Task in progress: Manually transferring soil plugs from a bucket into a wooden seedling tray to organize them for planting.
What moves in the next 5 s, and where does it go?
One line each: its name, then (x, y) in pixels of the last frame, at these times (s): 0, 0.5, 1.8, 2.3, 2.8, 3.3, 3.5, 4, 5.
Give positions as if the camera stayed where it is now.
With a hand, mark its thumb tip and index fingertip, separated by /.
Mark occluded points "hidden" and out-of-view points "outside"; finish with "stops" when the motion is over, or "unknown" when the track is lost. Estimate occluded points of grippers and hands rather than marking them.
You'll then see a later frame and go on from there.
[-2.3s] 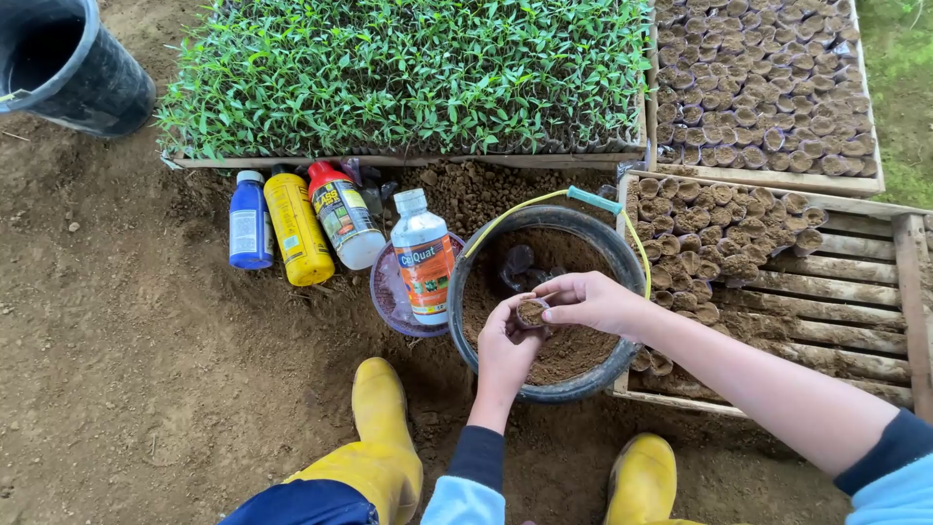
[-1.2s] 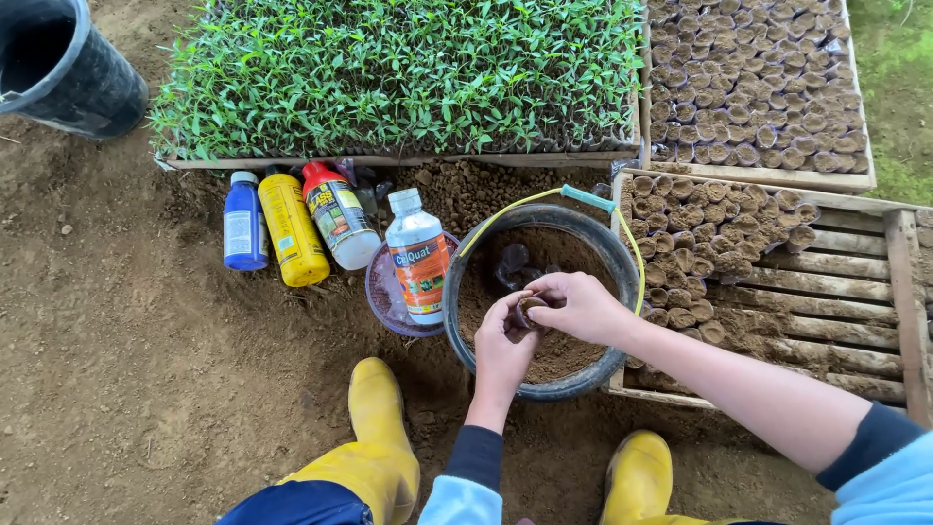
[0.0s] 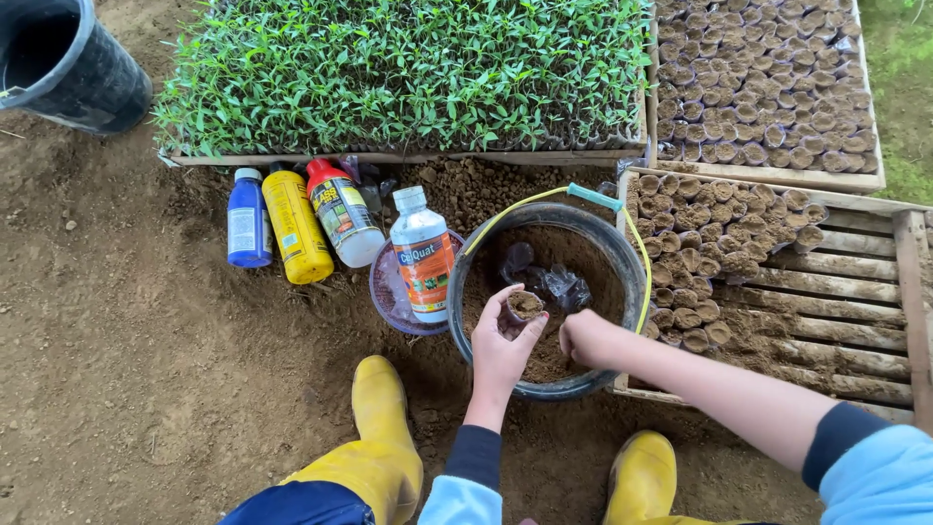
small plastic soil plug bag: (523, 306) (527, 313) (533, 311) (535, 307) (535, 308) (537, 309) (537, 306) (540, 289) (583, 269)
left hand: (541, 317)/(519, 289) (547, 323)/(528, 293) (558, 323)/(538, 288) (549, 322)/(530, 287) (558, 324)/(536, 290) (556, 323)/(538, 291) (558, 321)/(539, 290) (558, 319)/(515, 274) (606, 409)/(606, 335)
right hand: (572, 353)/(568, 355) (551, 307)/(534, 305) (522, 308)/(534, 277) (523, 321)/(527, 282) (523, 312)/(524, 283) (529, 296)/(532, 280) (527, 313)/(529, 287) (536, 290)/(536, 276) (577, 272)/(583, 256)

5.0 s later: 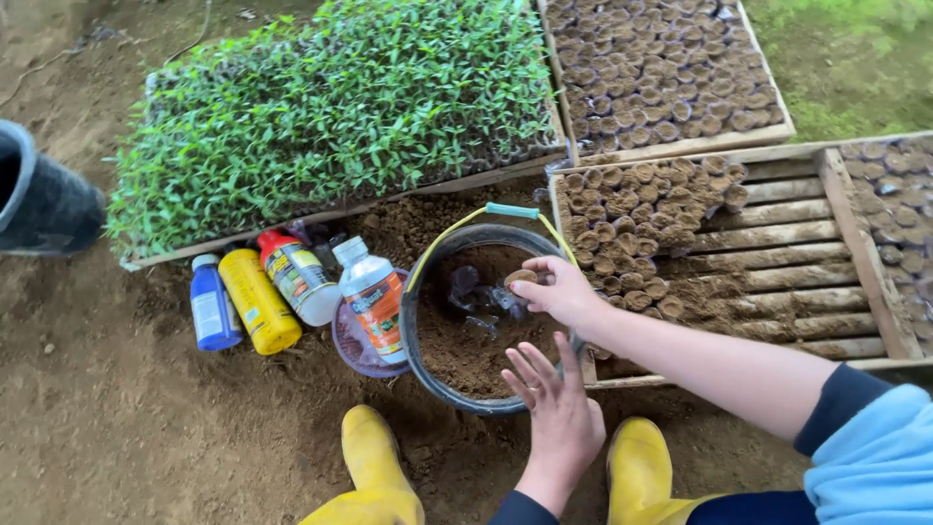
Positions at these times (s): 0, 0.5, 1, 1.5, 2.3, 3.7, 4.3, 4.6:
small plastic soil plug bag: (520, 281) (648, 298) (640, 343) (642, 345) hidden hidden (633, 350) hidden
small plastic soil plug bag: hidden hidden hidden hidden (495, 299) (486, 346) (484, 336) (486, 337)
left hand: (579, 409)/(556, 339) (561, 409)/(527, 346) (564, 414)/(541, 351) (566, 413)/(547, 353) (565, 410)/(557, 372) (477, 350)/(474, 350) (477, 345)/(481, 331) (481, 346)/(483, 334)
right hand: (514, 286)/(520, 269) (639, 304)/(641, 290) (632, 343)/(647, 341) (654, 340)/(656, 341) (516, 319)/(517, 319) (499, 334)/(496, 339) (529, 386)/(523, 375) (530, 353)/(521, 352)

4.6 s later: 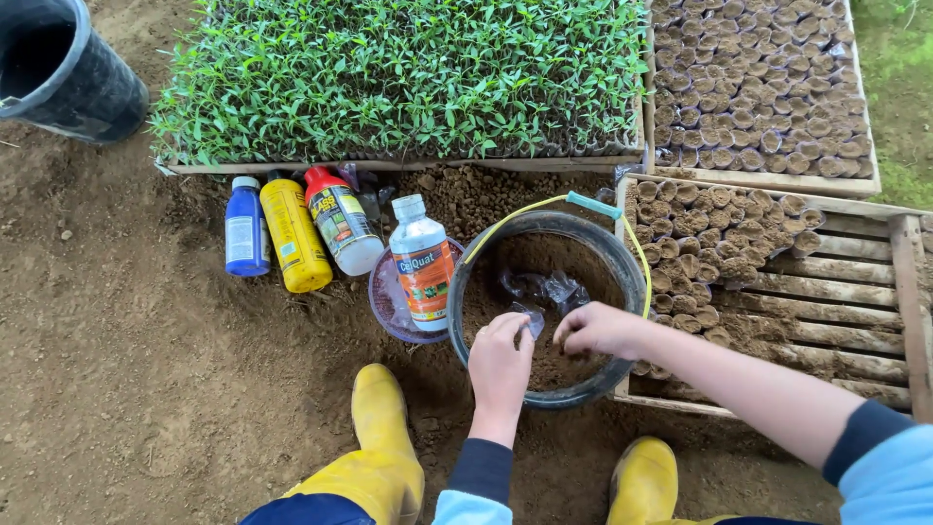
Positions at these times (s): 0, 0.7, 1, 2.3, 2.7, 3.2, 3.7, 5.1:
left hand: (524, 331)/(528, 319) (538, 339)/(537, 321) (533, 340)/(533, 321) (539, 339)/(535, 313) (543, 334)/(538, 307) (553, 333)/(548, 305) (558, 336)/(536, 291) (550, 331)/(537, 313)
right hand: (568, 348)/(556, 345) (550, 336)/(535, 313) (560, 326)/(541, 304) (556, 328)/(541, 312) (553, 315)/(556, 298) (556, 313)/(546, 299) (552, 320)/(539, 298) (561, 330)/(558, 314)

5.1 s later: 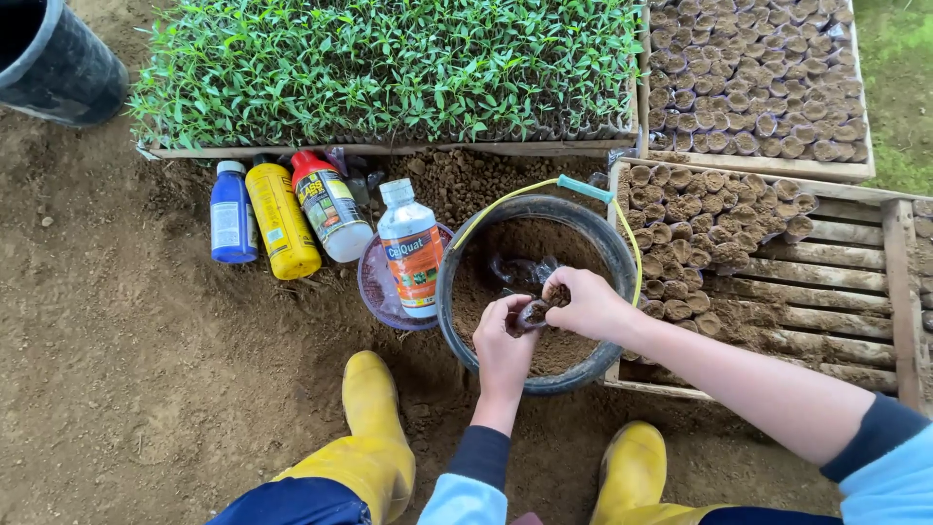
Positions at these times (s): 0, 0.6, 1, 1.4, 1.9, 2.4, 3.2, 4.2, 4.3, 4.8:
right hand: (550, 316)/(548, 300) (550, 322)/(550, 301) (560, 300)/(552, 286) (558, 308)/(542, 303) (562, 292)/(550, 290) (561, 361)/(555, 362) (539, 310)/(522, 314) (546, 312)/(537, 291) (544, 307)/(535, 293) (555, 335)/(564, 324)

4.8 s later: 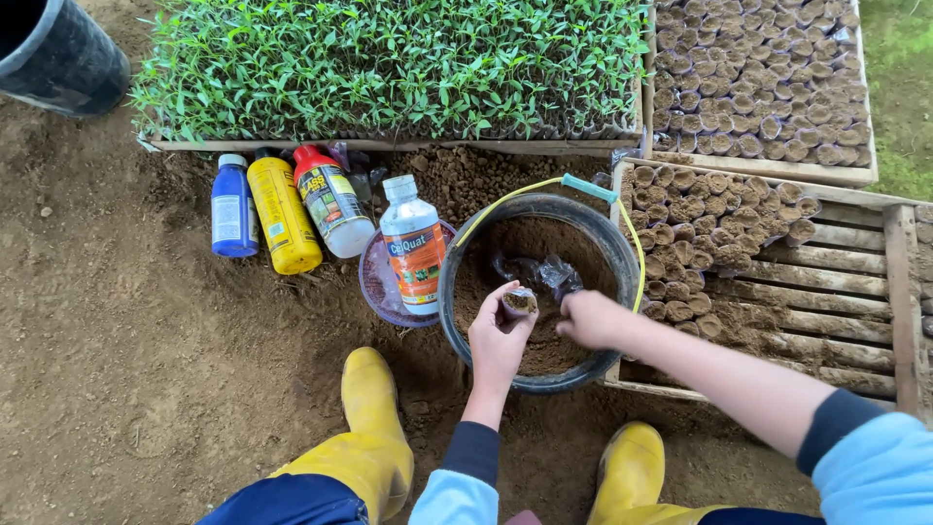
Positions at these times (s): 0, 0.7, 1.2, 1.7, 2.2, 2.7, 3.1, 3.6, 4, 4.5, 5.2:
left hand: (533, 316)/(516, 285) (541, 321)/(526, 293) (545, 321)/(530, 291) (553, 320)/(537, 285) (541, 314)/(526, 285) (541, 312)/(520, 284) (542, 313)/(524, 285) (548, 315)/(529, 290) (557, 314)/(539, 285) stops
right hand: (556, 333)/(565, 322) (556, 308)/(544, 300) (550, 303)/(525, 291) (531, 312)/(533, 285) (540, 291)/(534, 276) (544, 366)/(543, 359) (562, 309)/(551, 299) (542, 299)/(538, 273) (526, 306)/(536, 276) (527, 309)/(539, 273) (524, 303)/(534, 281)

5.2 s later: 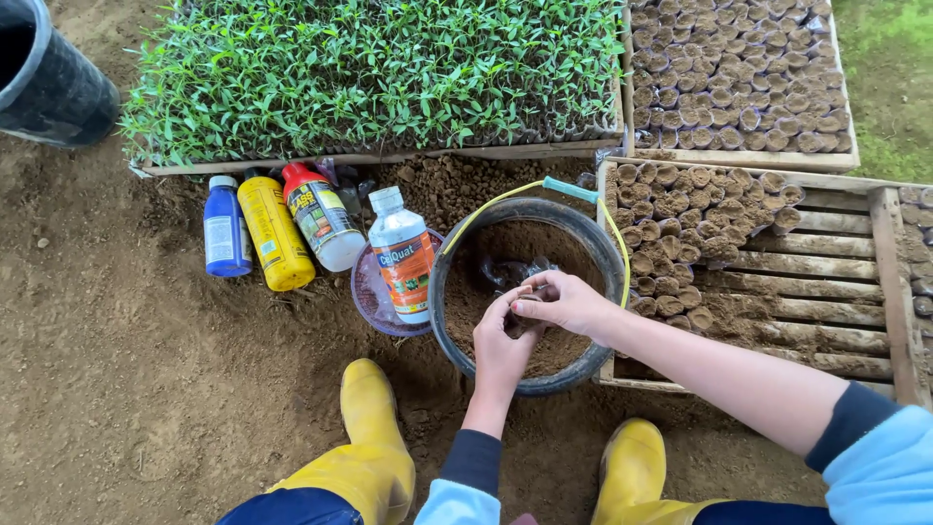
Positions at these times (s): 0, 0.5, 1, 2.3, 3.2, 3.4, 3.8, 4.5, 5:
small plastic soil plug bag: (525, 308) (524, 309) (570, 287) (610, 368) (620, 367) (619, 369) (610, 370) (621, 368) (637, 370)
left hand: (543, 318)/(527, 288) (542, 317)/(526, 287) (575, 330)/(543, 269) (551, 341)/(549, 307) (532, 335)/(534, 308) (533, 334)/(535, 307) (534, 336)/(535, 310) (531, 336)/(533, 310) (517, 323)/(517, 296)
right hand: (513, 308)/(523, 287) (523, 308)/(527, 291) (572, 295)/(570, 265) (613, 372)/(618, 362) (607, 399)/(611, 370) (626, 383)/(626, 367) (617, 375)/(623, 373) (632, 361)/(632, 358) (662, 346)/(650, 342)

